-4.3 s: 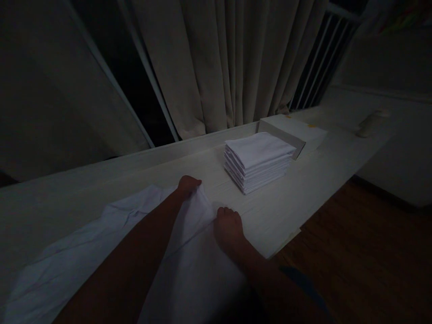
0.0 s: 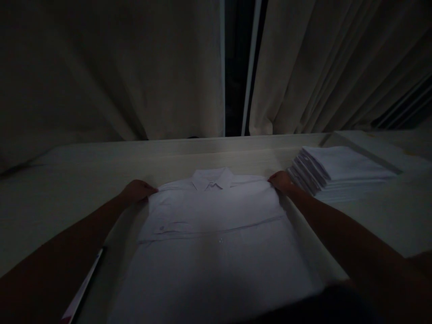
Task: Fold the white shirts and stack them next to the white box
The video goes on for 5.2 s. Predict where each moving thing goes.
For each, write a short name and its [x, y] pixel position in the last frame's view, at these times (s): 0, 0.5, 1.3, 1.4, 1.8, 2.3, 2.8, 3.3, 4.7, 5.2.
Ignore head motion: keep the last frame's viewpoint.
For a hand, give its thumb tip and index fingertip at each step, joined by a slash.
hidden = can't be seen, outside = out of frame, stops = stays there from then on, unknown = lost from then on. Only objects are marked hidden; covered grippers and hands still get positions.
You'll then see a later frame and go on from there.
left hand: [160, 190]/[153, 194] [181, 225]/[180, 204] [188, 208]/[183, 191] [188, 206]/[183, 191] [176, 198]/[170, 185] [151, 207]/[145, 195] [165, 247]/[161, 226] [166, 245]/[160, 225] outside outside
right hand: [270, 180]/[271, 182] [258, 208]/[262, 190] [256, 192]/[258, 179] unknown

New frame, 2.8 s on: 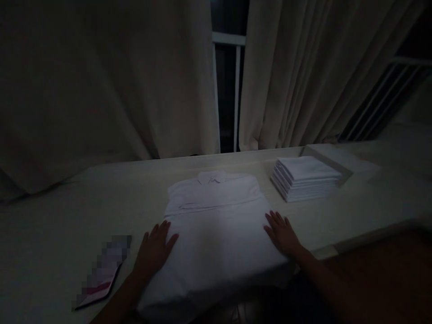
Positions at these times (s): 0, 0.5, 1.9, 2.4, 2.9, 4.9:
white collared shirt: [219, 238] [219, 238] [215, 232] [212, 241] [210, 249] [216, 232]
left hand: [175, 236]/[171, 223] [175, 235]/[170, 222] [155, 307]/[142, 310] outside outside [301, 285]/[297, 288]
right hand: [267, 228]/[266, 216] [268, 224]/[268, 212] [220, 253]/[219, 234] [207, 241]/[208, 223] [164, 222]/[167, 210] [270, 211]/[269, 207]

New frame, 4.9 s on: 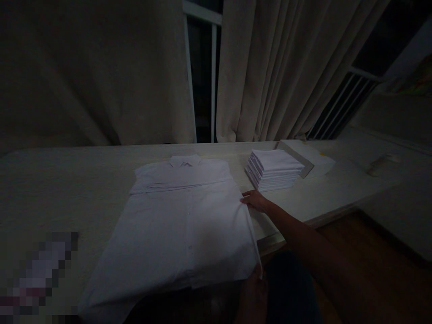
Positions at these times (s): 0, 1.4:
right hand: [240, 201]/[240, 198] [213, 299]/[214, 291]

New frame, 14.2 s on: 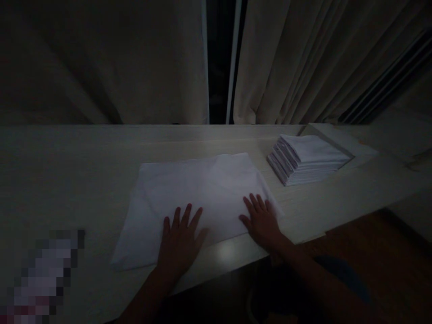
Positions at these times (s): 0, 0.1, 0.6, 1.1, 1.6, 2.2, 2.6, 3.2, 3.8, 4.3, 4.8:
white collared shirt: [197, 202] [202, 207] [202, 207] [202, 207] [202, 207] [197, 213] [198, 213] [201, 215] [205, 214] [206, 212] [208, 211]
left hand: [206, 230]/[202, 210] [206, 230]/[202, 210] [211, 238]/[207, 216] [212, 244]/[208, 220] [200, 246]/[193, 223] [130, 273]/[128, 266] [125, 262]/[126, 279] [127, 255]/[124, 257] [126, 249]/[130, 251] [130, 241]/[126, 239] [123, 255]/[121, 249]
right hand: [242, 217]/[245, 198] [252, 212]/[256, 195] [239, 217]/[240, 198] [199, 205]/[202, 189] [195, 181]/[202, 169] [195, 182]/[202, 170] [194, 182]/[201, 170] [156, 232]/[158, 212] [143, 228]/[136, 221] [146, 229]/[132, 219] [132, 257]/[128, 234]

